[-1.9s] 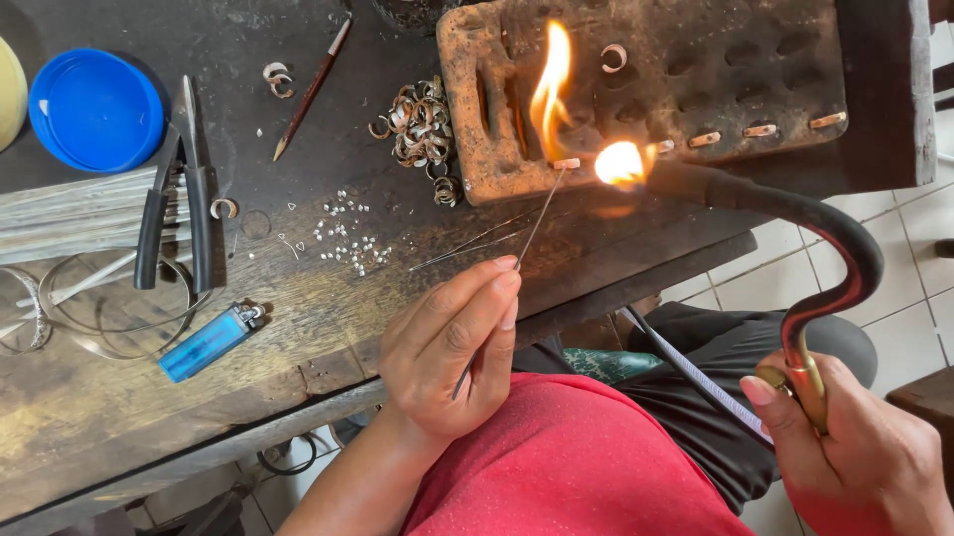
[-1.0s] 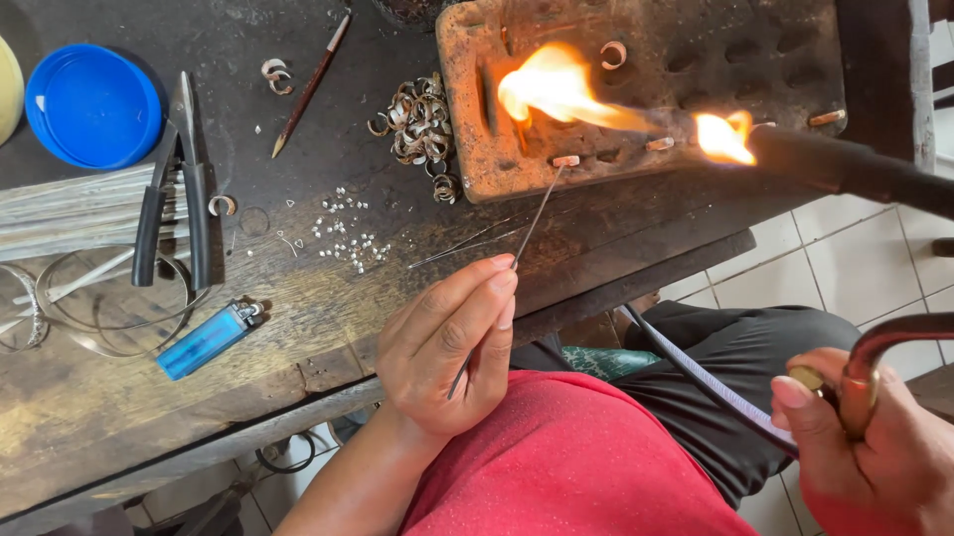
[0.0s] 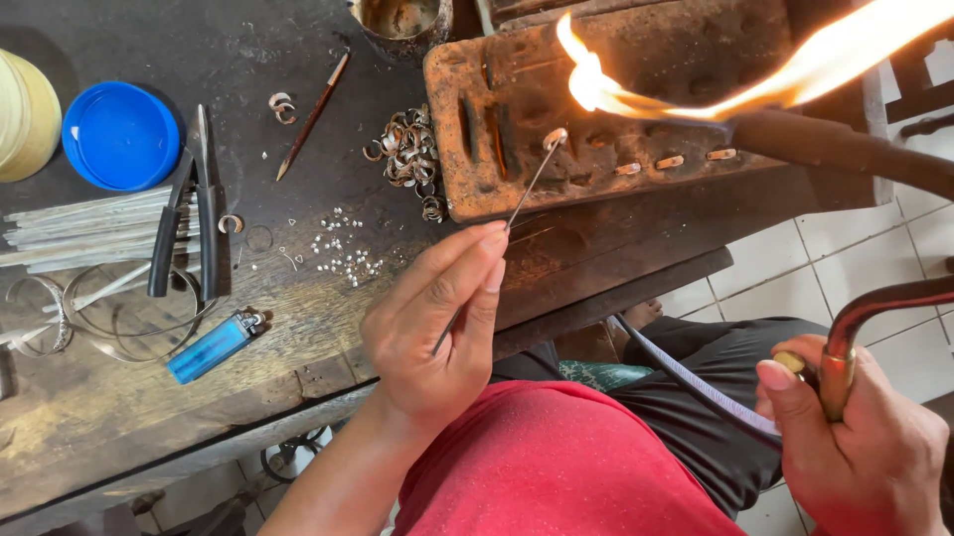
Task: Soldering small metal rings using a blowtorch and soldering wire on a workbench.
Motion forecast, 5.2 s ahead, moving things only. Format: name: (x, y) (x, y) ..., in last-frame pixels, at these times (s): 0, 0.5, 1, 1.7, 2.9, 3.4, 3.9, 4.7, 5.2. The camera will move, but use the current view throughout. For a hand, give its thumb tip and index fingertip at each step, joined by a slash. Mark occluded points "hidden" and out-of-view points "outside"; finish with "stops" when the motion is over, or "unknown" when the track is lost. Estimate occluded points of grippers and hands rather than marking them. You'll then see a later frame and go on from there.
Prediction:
blowtorch with curved neck: (924, 173) (930, 177) (941, 193) (947, 223) (929, 212) (923, 220) (905, 225) (908, 232) (931, 228)
thin soldering wire: (508, 225) (487, 196) (507, 177) (524, 162) (553, 274) (578, 264) (584, 266) stops
small metal ring: (555, 138) (532, 114) (543, 104) (553, 89) (568, 83) stops
left hand: (497, 265)/(503, 243) (472, 230)/(481, 206) (497, 207)/(506, 183) (513, 194)/(524, 169) (539, 312)/(545, 293) (563, 302)/(572, 282) (572, 303)/(581, 284) (577, 301)/(585, 285) (578, 301)/(589, 285)
right hand: (782, 366)/(780, 367) (779, 363)/(778, 372) (778, 366)/(782, 371) (771, 371)/(780, 362) (832, 374)/(836, 367) (853, 373)/(853, 363) (832, 366)/(832, 369) (826, 371)/(828, 371) (834, 372)/(833, 370)

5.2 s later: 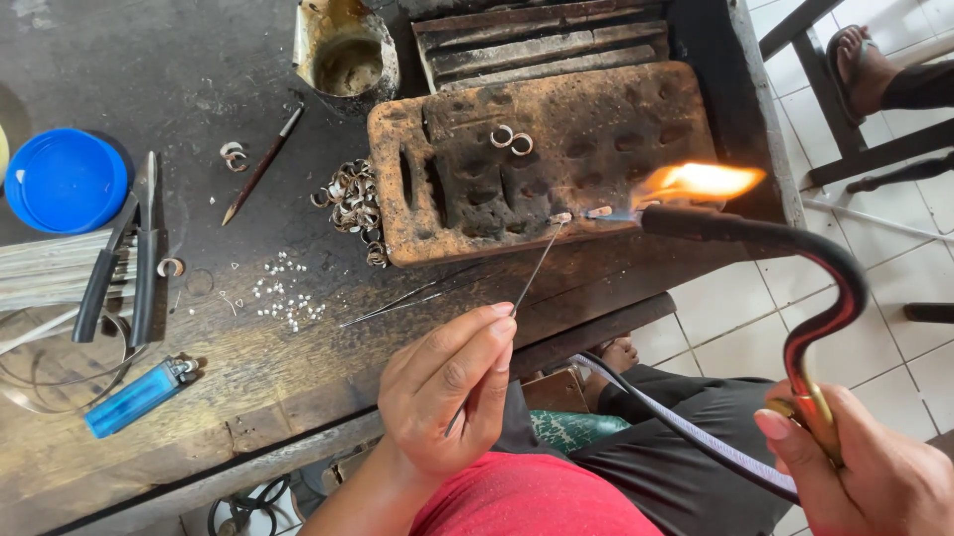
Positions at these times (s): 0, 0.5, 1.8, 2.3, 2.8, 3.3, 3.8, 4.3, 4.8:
blowtorch with curved neck: (848, 275) (825, 278) (829, 285) (832, 284) (838, 285) (853, 276) (826, 278) (847, 277) (822, 283)
right hand: (775, 418)/(776, 416) (762, 419)/(763, 414) (766, 425)/(774, 415) (789, 426)/(794, 422) (787, 430)/(794, 414) (800, 423)/(804, 443) (791, 425)/(798, 427) (801, 427)/(803, 440) (783, 426)/(788, 433)

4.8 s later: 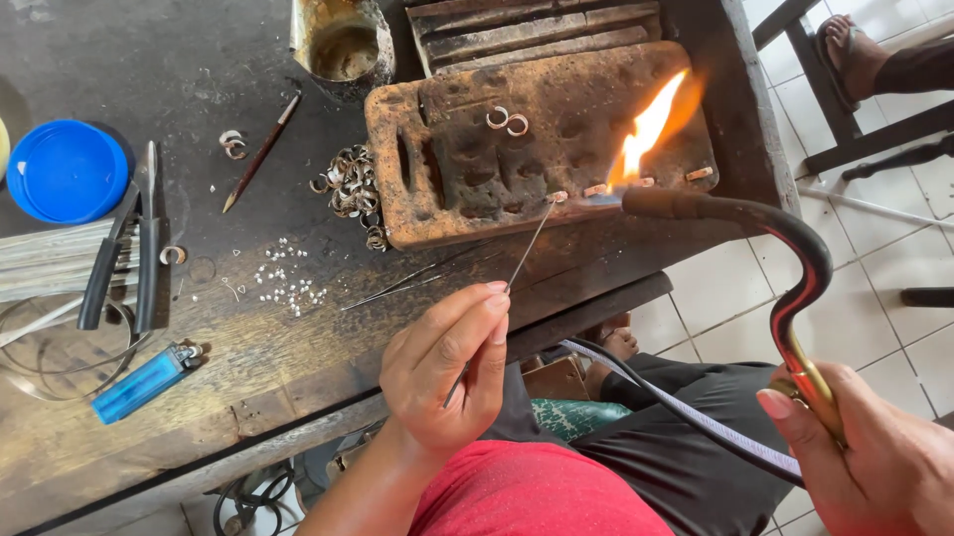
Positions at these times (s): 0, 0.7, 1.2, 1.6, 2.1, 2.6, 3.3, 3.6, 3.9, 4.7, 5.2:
blowtorch with curved neck: (815, 256) (815, 255) (908, 241) (890, 242) (884, 258) (854, 254) (811, 262) (812, 264) (889, 247) (822, 265) (818, 264)
thin soldering wire: (507, 287) (509, 285) (502, 282) (484, 273) (488, 278) (502, 279) (509, 284) stops
left hand: (501, 320)/(503, 304) (501, 318)/(507, 302) (495, 315)/(497, 300) (473, 310)/(477, 289) (479, 312)/(480, 293) (491, 312)/(492, 292) (499, 317)/(501, 301) stops
right hand: (779, 397)/(785, 404) (777, 397)/(779, 396) (804, 393)/(804, 409) (788, 390)/(787, 403) (796, 406)/(791, 411) (798, 409)/(803, 406) (780, 406)/(786, 408) (777, 406)/(784, 400) (807, 400)/(808, 407) (780, 408)/(783, 402) (776, 406)/(779, 399)

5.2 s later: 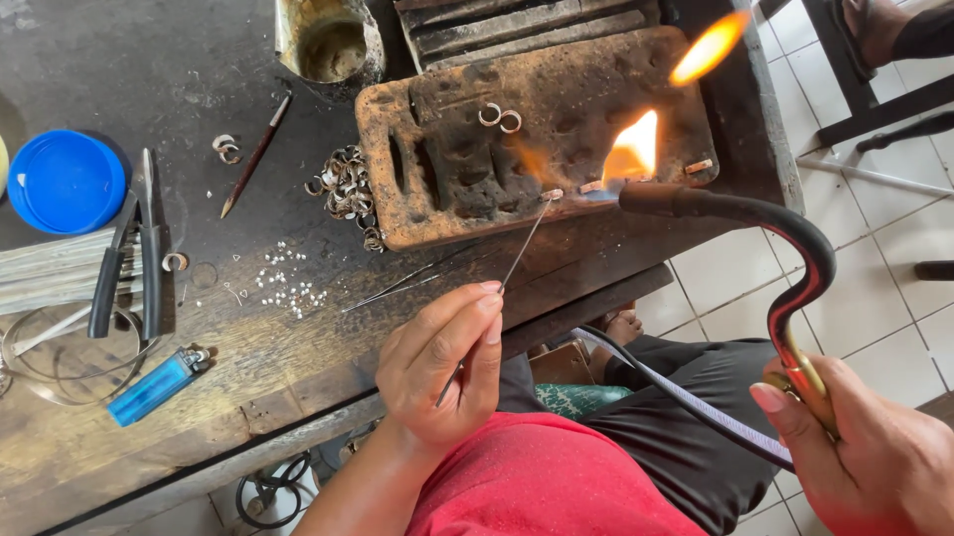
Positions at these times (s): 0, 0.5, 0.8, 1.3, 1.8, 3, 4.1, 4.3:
blowtorch with curved neck: (818, 253) (818, 255) (861, 242) (890, 177) (835, 249) (816, 257) (828, 255) (814, 263)
right hand: (774, 396)/(777, 389) (772, 395)/(777, 391) (789, 390)/(792, 403) (816, 387)/(815, 384) (783, 389)/(785, 402) (769, 394)/(773, 388) (775, 389)/(779, 395) (771, 396)/(777, 383)

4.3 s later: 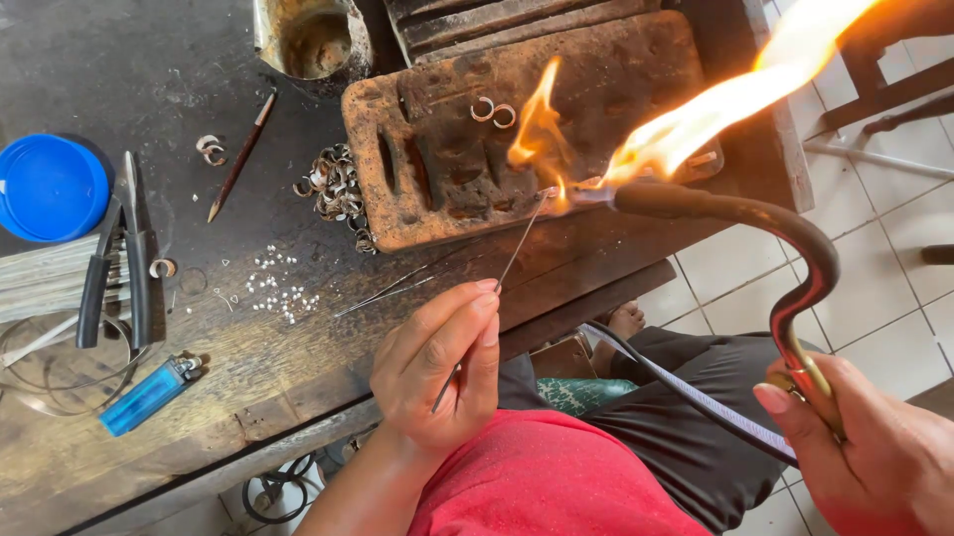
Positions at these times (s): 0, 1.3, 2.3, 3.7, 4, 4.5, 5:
blowtorch with curved neck: (821, 256) (825, 253) (900, 233) (845, 246) (850, 243) (850, 247) (820, 250)
right hand: (777, 394)/(783, 380) (782, 394)/(790, 395) (805, 386)/(801, 392) (787, 392)/(794, 400) (792, 391)/(794, 403) (791, 394)/(794, 399) (778, 392)/(786, 390)

